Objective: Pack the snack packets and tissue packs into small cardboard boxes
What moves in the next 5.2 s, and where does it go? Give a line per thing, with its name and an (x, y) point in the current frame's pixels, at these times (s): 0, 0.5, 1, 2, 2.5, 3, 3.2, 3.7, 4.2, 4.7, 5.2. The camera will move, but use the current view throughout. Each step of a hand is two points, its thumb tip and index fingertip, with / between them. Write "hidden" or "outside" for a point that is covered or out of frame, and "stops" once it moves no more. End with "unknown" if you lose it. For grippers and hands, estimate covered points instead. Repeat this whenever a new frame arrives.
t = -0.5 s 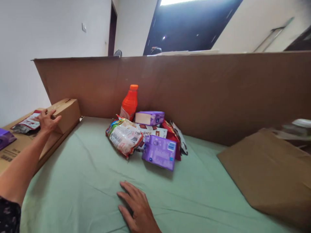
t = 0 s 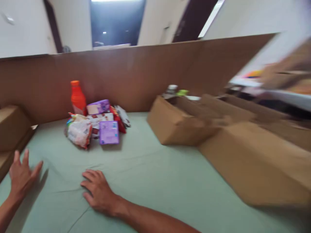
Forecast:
small cardboard box with torn flaps: (174, 122) (174, 122) (169, 123) (154, 218) (124, 203) (93, 195) (100, 195) (88, 197) (101, 207) (102, 201) (97, 203)
multicoloured snack bag: (79, 131) (79, 131) (79, 131) (79, 131) (79, 131) (79, 131) (75, 138) (50, 104) (81, 219) (78, 196) (73, 209)
right hand: (81, 196)/(78, 188) (116, 149)/(115, 144) (168, 121)/(175, 110) outside outside (82, 127)/(85, 126) (72, 130)/(77, 131) (95, 152)/(100, 126) (109, 213)/(99, 205) (98, 193)/(101, 197) (90, 205)/(107, 217)

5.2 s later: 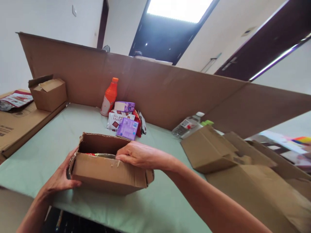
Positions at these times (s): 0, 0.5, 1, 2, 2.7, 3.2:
small cardboard box with torn flaps: (110, 167) (107, 165) (114, 163) (119, 165) (115, 165) (112, 166)
left hand: (81, 184)/(80, 147) (77, 183)/(73, 148) (79, 170)/(77, 150) (85, 173)/(93, 158) (88, 161)/(82, 145) (89, 163)/(101, 150)
right hand: (116, 157)/(127, 167) (152, 157)/(143, 155) (151, 183)/(143, 151) (157, 202)/(150, 189) (149, 185)/(147, 171) (128, 182)/(123, 160)

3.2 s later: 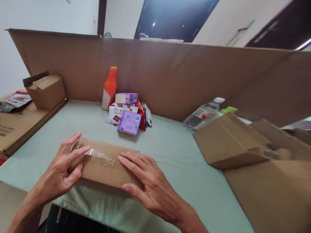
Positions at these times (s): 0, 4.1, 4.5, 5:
small cardboard box with torn flaps: (103, 166) hidden hidden (36, 106)
small cardboard box with notched flaps: (272, 196) (310, 201) (217, 188) (165, 186)
left hand: (79, 162)/(92, 149) (128, 185)/(136, 176) (123, 189)/(128, 166) (118, 189)/(112, 143)
right hand: (120, 183)/(116, 159) outside (269, 216)/(248, 209) outside/(167, 196)

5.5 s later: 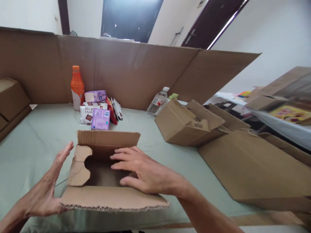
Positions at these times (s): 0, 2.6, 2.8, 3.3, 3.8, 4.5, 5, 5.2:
small cardboard box with notched flaps: (109, 173) (108, 173) (109, 175) (101, 180) (98, 174) hidden hidden hidden
purple tissue pack: (101, 120) (99, 128) (98, 127) (139, 146) (81, 171) stops
purple tissue pack: (95, 96) (95, 96) (95, 96) (95, 96) (95, 96) (90, 98) (95, 90) (110, 75)
left hand: (77, 200)/(72, 148) (60, 209)/(74, 205) (58, 212)/(73, 207) (61, 207)/(75, 205) (52, 203)/(65, 202) unknown
right hand: (119, 180)/(111, 170) (99, 131)/(99, 119) (100, 131)/(99, 120) (152, 161)/(146, 118) (86, 182)/(76, 161) (98, 104)/(91, 94) (100, 93)/(96, 83) (117, 87)/(119, 67)

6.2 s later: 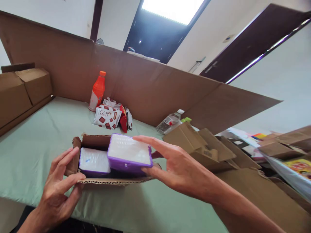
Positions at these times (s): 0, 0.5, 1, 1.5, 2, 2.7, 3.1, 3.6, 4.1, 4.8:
small cardboard box with notched flaps: (113, 162) (112, 162) (114, 160) (112, 160) (106, 159) (126, 151) (124, 152) (121, 153) (113, 158) (56, 109)
purple tissue pack: (130, 155) (124, 153) (125, 156) (121, 162) (124, 160) (128, 158) (128, 158) (128, 158) hidden hidden
left hand: (76, 177)/(86, 178) (76, 178)/(86, 179) (76, 177)/(86, 177) (75, 178)/(86, 179) (74, 179)/(86, 180) (82, 177)/(69, 154) (82, 174)/(84, 154) (85, 166)/(91, 148) (90, 181)/(101, 157) (53, 113)/(51, 106)
right hand: (142, 163)/(131, 141) (136, 156)/(129, 137) (140, 164)/(128, 147) (126, 161)/(117, 154) (104, 169)/(92, 159) (151, 147)/(145, 142) (147, 152)/(130, 158) (134, 155)/(125, 138) (132, 174)/(124, 154) (93, 158)/(89, 152)

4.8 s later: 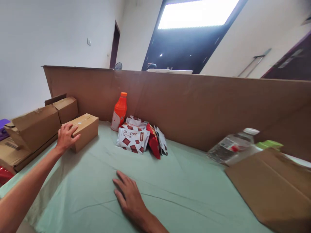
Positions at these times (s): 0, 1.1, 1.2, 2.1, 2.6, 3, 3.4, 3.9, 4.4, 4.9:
small cardboard box with notched flaps: (82, 131) hidden hidden (80, 114) stops
small cardboard box with printed flap: (272, 191) (272, 191) (272, 191) (143, 194) (133, 183) (133, 189) (133, 190) (128, 179) (131, 184) (146, 194)
red snack packet: (154, 141) (154, 141) (154, 141) (154, 141) (154, 141) (154, 134) (174, 164) (188, 194) (292, 143) (160, 190)
right hand: (118, 190)/(113, 180) (129, 170)/(129, 163) (158, 164)/(158, 155) outside (235, 199)/(212, 208) (154, 140)/(156, 134) (193, 176)/(184, 170) (224, 221)/(203, 204) (260, 194)/(251, 185) (225, 206)/(199, 211)

